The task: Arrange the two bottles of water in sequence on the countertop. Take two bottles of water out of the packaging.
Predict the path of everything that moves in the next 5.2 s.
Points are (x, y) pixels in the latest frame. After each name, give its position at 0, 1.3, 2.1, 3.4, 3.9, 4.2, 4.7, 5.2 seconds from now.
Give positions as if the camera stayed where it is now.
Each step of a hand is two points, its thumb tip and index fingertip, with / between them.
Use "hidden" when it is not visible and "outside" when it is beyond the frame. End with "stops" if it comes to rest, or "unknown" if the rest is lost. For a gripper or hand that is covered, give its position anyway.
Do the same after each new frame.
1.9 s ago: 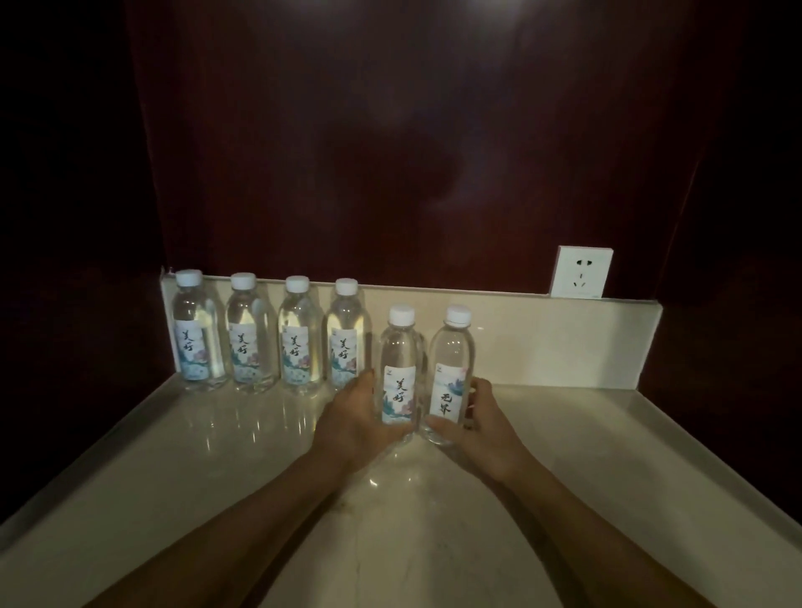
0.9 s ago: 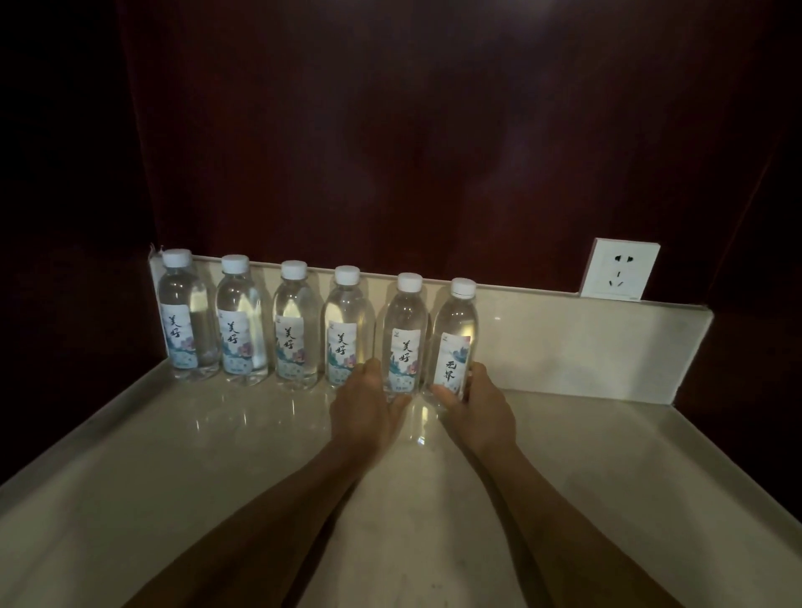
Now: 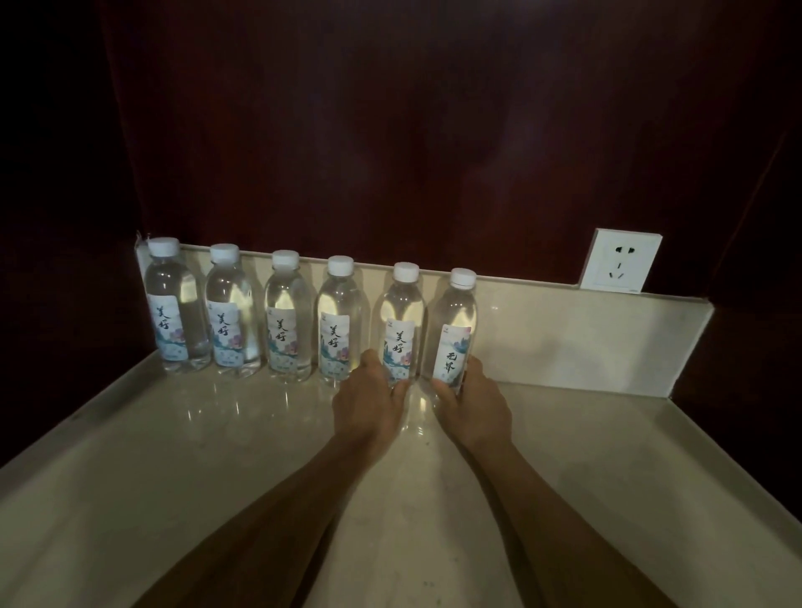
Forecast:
clear water bottle with white cap: (452, 333) (459, 330) (457, 331) (448, 358) (448, 358) (448, 358) hidden hidden
left hand: (409, 373)/(380, 360) (418, 366)/(385, 353) (345, 362)/(332, 367) (212, 470)/(224, 477) unknown
right hand: (432, 379)/(456, 365) (442, 372)/(463, 362) (446, 366)/(473, 363) (242, 496)/(250, 494) unknown

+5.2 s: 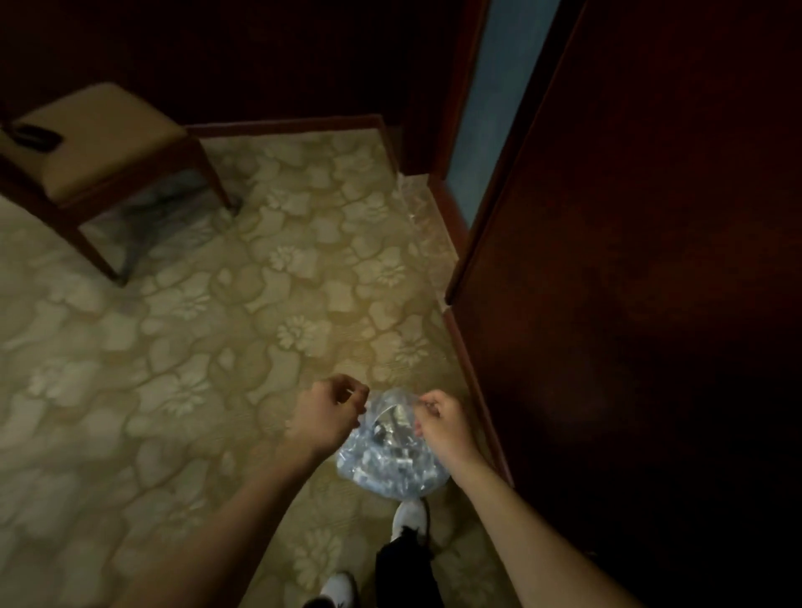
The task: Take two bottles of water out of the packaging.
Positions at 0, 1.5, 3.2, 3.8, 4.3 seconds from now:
clear water bottle with white cap: hidden hidden (391, 404) (513, 335) hidden
clear water bottle with white cap: hidden hidden (421, 404) (576, 339) hidden
left hand: (364, 386)/(369, 393) (353, 432)/(350, 446) (404, 402)/(404, 414) (528, 374)/(532, 372) unknown
right hand: (413, 406)/(411, 410) (358, 441)/(368, 445) (413, 402)/(411, 410) (570, 337)/(566, 350) unknown

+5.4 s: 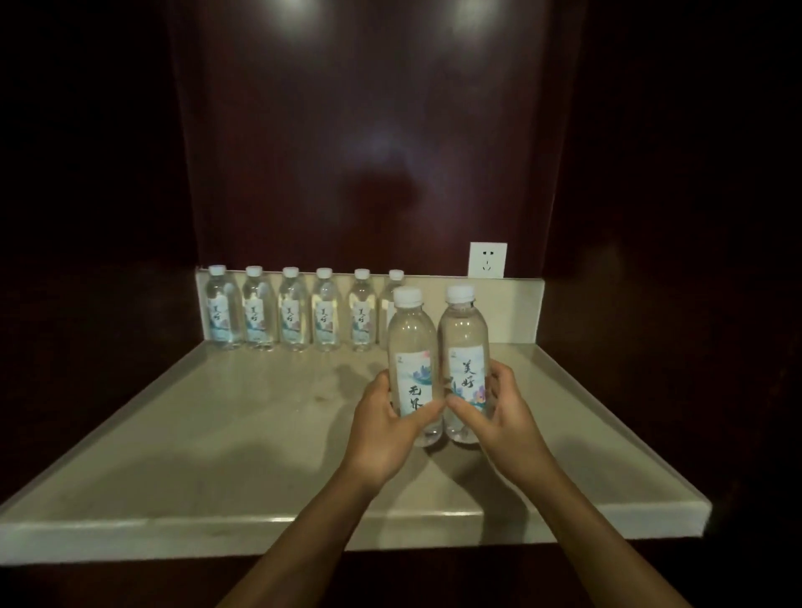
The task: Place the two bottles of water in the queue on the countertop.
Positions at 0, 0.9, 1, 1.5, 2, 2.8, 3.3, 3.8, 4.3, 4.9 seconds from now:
clear water bottle with white cap: (414, 366) (432, 328) (432, 325) (431, 320) (431, 312) stops
clear water bottle with white cap: (464, 365) (465, 329) (465, 326) (463, 322) (460, 314) stops
left hand: (443, 402)/(419, 376) (452, 345)/(433, 338) (455, 341)/(439, 333) (441, 347)/(427, 349) (437, 338)/(425, 338) (437, 334)/(423, 335) (436, 335)/(426, 336) (437, 337)/(425, 337) (439, 337)/(427, 339) (435, 354)/(426, 357)
right hand: (449, 398)/(469, 362) (452, 349)/(466, 333) (454, 346)/(467, 330) (454, 353)/(468, 343) (452, 342)/(467, 335) (452, 338)/(466, 332) (452, 339)/(467, 334) (452, 343)/(467, 336) (450, 338)/(465, 330) (446, 340)/(450, 339)

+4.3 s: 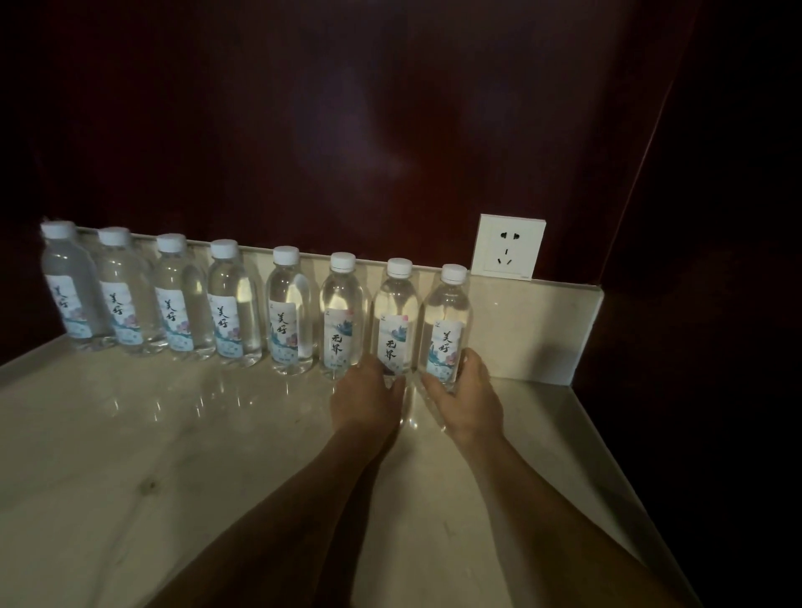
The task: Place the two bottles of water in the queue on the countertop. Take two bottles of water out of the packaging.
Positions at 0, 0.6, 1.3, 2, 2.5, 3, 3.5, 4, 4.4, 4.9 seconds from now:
left hand: (402, 368)/(385, 367) (370, 421)/(359, 417) unknown
right hand: (422, 371)/(451, 357) (393, 396)/(405, 391) outside unknown

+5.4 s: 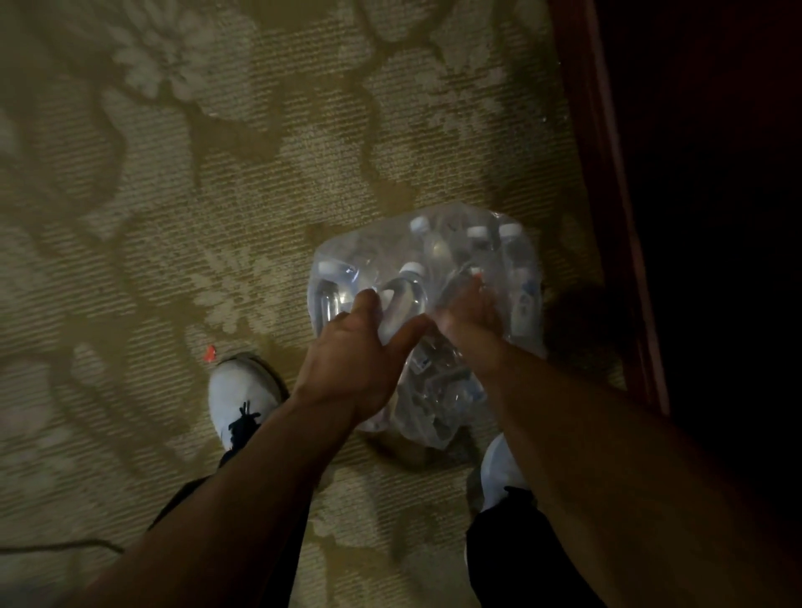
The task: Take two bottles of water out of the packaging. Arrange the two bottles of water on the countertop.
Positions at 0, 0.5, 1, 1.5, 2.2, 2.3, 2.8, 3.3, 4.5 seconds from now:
clear water bottle with white cap: (396, 313) (426, 383) hidden hidden hidden hidden hidden hidden hidden
clear water bottle with white cap: (461, 301) (496, 363) hidden hidden hidden hidden hidden hidden hidden
left hand: (425, 314)/(385, 298) (500, 377)/(430, 348) unknown
right hand: (428, 299)/(470, 281) (470, 379)/(482, 349) unknown

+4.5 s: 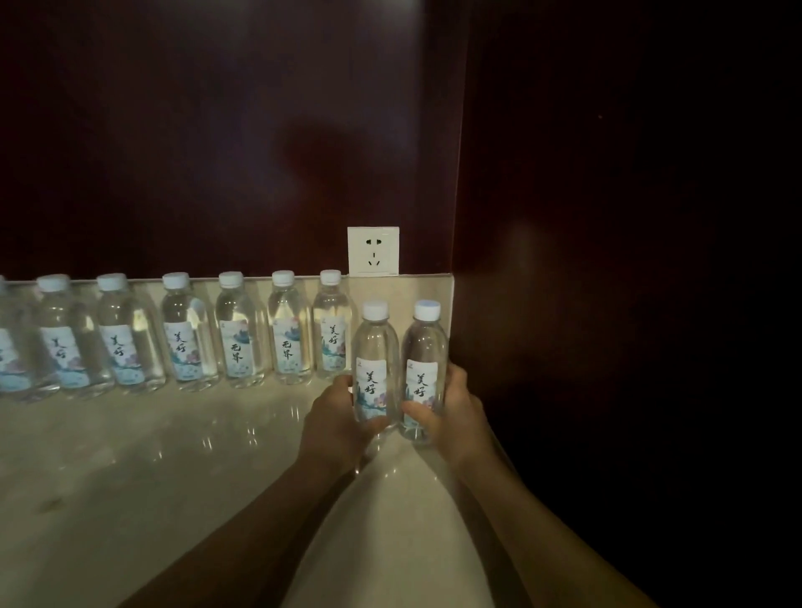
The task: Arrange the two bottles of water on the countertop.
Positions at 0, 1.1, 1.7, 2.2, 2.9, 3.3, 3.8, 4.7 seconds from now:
clear water bottle with white cap: (375, 370) (380, 328) (381, 325) (381, 325) (381, 323) (379, 325) (379, 325) hidden
clear water bottle with white cap: (424, 372) (423, 325) (423, 322) (424, 320) (425, 319) (422, 320) (422, 320) hidden
left hand: (397, 417)/(367, 388) (389, 361)/(365, 360) (392, 356)/(371, 358) (391, 362)/(370, 360) (392, 363)/(370, 360) (386, 375)/(355, 364) (292, 413)/(282, 390) unknown
right hand: (400, 406)/(435, 374) (415, 356)/(430, 351) (414, 353)/(436, 343) (409, 361)/(433, 352) (411, 359)/(433, 351) (404, 365)/(433, 358) (333, 398)/(353, 391) unknown

